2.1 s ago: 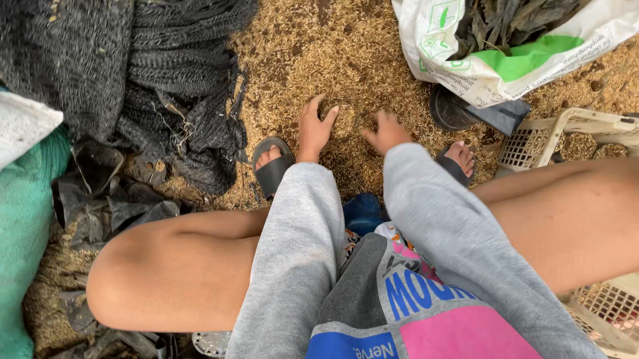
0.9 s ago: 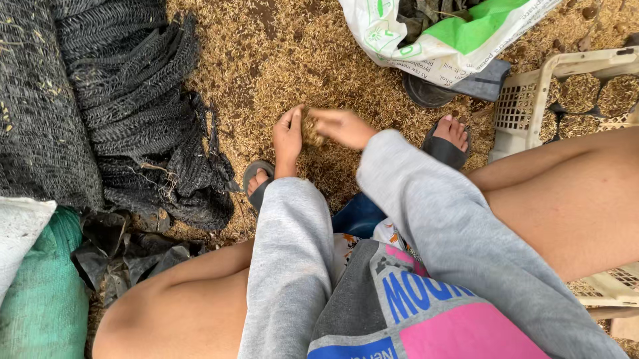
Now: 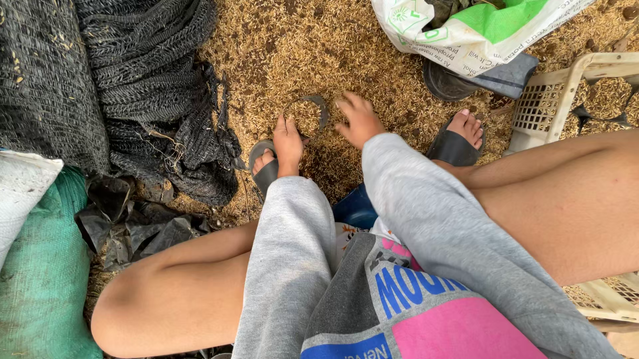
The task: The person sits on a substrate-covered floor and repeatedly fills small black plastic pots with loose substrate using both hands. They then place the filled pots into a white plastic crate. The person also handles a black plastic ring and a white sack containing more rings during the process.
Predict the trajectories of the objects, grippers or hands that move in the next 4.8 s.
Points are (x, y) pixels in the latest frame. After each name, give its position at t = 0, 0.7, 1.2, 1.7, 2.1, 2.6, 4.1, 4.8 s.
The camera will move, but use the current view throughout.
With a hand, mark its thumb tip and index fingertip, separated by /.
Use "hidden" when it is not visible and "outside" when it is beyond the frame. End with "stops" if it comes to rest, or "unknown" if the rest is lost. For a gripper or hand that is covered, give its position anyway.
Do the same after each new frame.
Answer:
small black plastic pot: (307, 116) (322, 114) (322, 124) (318, 123) (315, 127) (317, 114) (334, 111) (329, 95)
left hand: (290, 118)/(283, 109) (304, 102)/(304, 102) (314, 108)/(314, 115) (305, 103)/(307, 110) (296, 115)/(302, 119) (296, 112)/(303, 115) (323, 92)/(317, 84) (321, 82)/(318, 69)
right hand: (337, 128)/(337, 100) (323, 111)/(318, 102) (331, 135)/(321, 97) (321, 158)/(315, 111) (316, 140)/(308, 132) (315, 127)/(313, 122) (344, 99)/(339, 87) (327, 85)/(350, 38)

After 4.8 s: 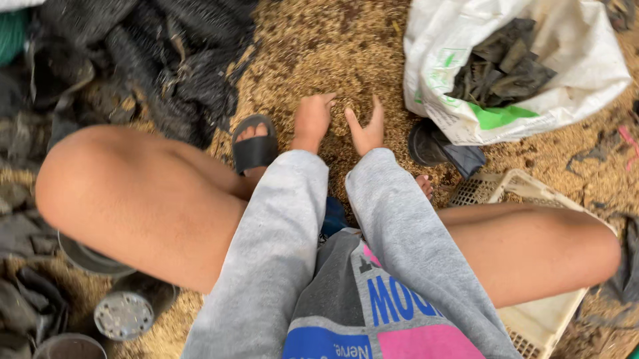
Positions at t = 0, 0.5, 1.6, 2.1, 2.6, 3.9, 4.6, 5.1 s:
small black plastic pot: (344, 112) (445, 54) (538, 240) (546, 238) hidden (560, 227) stops
small black plastic pot: hidden hidden hidden hidden hidden (380, 85) (358, 128) (296, 104)
left hand: (333, 101)/(336, 91) (285, 14)/(314, 21) (225, 73)/(224, 90) (265, 102)/(266, 100) (312, 103)/(314, 97) (370, 78)/(355, 60) (345, 131)/(353, 133) (281, 113)/(284, 88)
right hand: (343, 105)/(373, 82) (455, 65)/(450, 40) (533, 240)/(510, 242) (527, 233)/(533, 250) outside (406, 95)/(412, 86) (373, 121)/(377, 105) (315, 161)/(311, 159)

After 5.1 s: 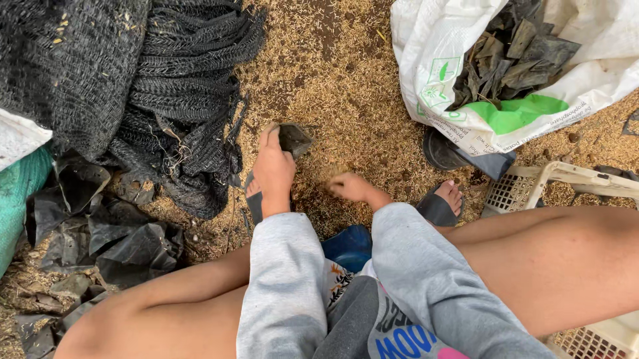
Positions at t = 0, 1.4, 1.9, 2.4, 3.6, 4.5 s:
small black plastic pot: (294, 140) (343, 144) (335, 145) (333, 147) (338, 152) (335, 153)
left hand: (280, 152)/(277, 128) (345, 159)/(336, 129) (331, 157)/(321, 134) (331, 159)/(318, 134) (330, 161)/(327, 128) (336, 157)/(326, 139)
right hand: (328, 186)/(324, 184) (346, 130)/(351, 117) (357, 154)/(376, 125) (358, 158)/(366, 141) (335, 156)/(328, 153) (375, 165)/(388, 151)

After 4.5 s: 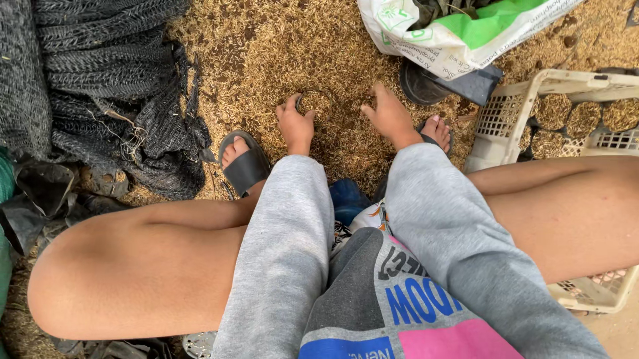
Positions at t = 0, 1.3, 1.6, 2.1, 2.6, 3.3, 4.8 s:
small black plastic pot: (313, 108) (311, 112) (311, 106) (315, 109) (321, 98) (322, 107) (319, 99)
left hand: (314, 112)/(299, 94) (289, 98)/(289, 87) (296, 104)/(297, 92) (303, 100)/(295, 89) (309, 93)/(306, 75) (300, 100)/(303, 94) (294, 81)/(298, 75)
right hand: (355, 112)/(367, 95) (306, 149)/(300, 103) (311, 151)/(302, 109) (318, 119)/(328, 106) (332, 107)/(334, 99) (342, 139)/(335, 123) (339, 96)/(341, 101)

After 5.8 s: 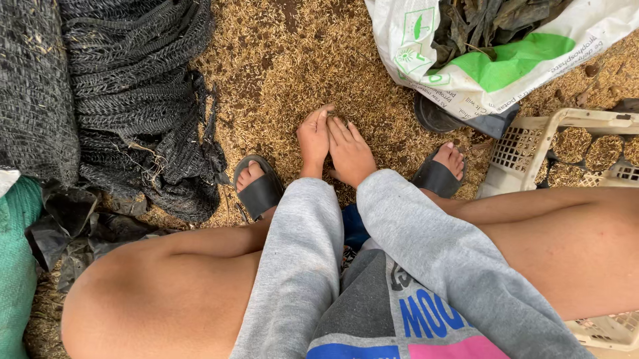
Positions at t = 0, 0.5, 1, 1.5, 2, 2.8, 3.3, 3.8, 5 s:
small black plastic pot: (333, 128) (335, 133) (335, 133) (335, 133) (342, 138) (336, 129) (326, 129) stops
left hand: (324, 112)/(330, 105) (292, 120)/(283, 111) (341, 171)/(313, 164) (331, 124)/(327, 115) (333, 115)/(329, 104) (325, 111)/(317, 96) (329, 112)/(324, 97) (323, 109)/(329, 106) (313, 110)/(306, 102)
right hand: (332, 170)/(330, 124) (338, 128)/(330, 112) (344, 174)/(357, 161) (349, 130)/(343, 117) (343, 111)/(346, 116) (344, 138)/(351, 119) (321, 155)/(333, 113) (325, 160)/(326, 119) (339, 126)/(334, 114)

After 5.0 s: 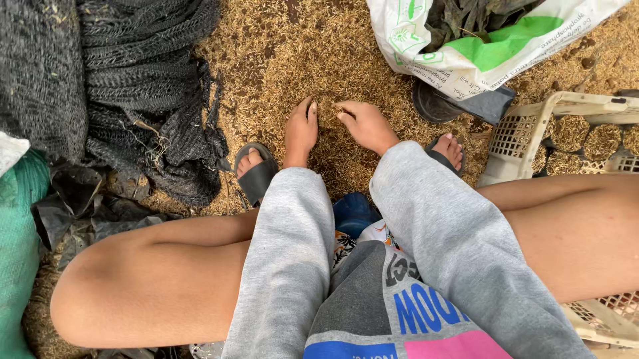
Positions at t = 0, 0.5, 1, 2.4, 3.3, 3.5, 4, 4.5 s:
small black plastic pot: (329, 115) (330, 115) (327, 124) (320, 125) (331, 118) (336, 118) (332, 124) (336, 124)
left hand: (314, 103)/(308, 96) (315, 117)/(303, 109) (309, 122)/(310, 120) (313, 110)/(310, 120) (327, 104)/(322, 92) (335, 108)/(334, 95) (340, 111)/(343, 108) (339, 108)/(341, 103)
right hand: (339, 117)/(334, 105) (344, 126)/(344, 91) (349, 133)/(344, 117) (329, 146)/(321, 107) (344, 159)/(340, 150) (350, 143)/(348, 139) (325, 161)/(337, 121) (338, 142)/(333, 122)

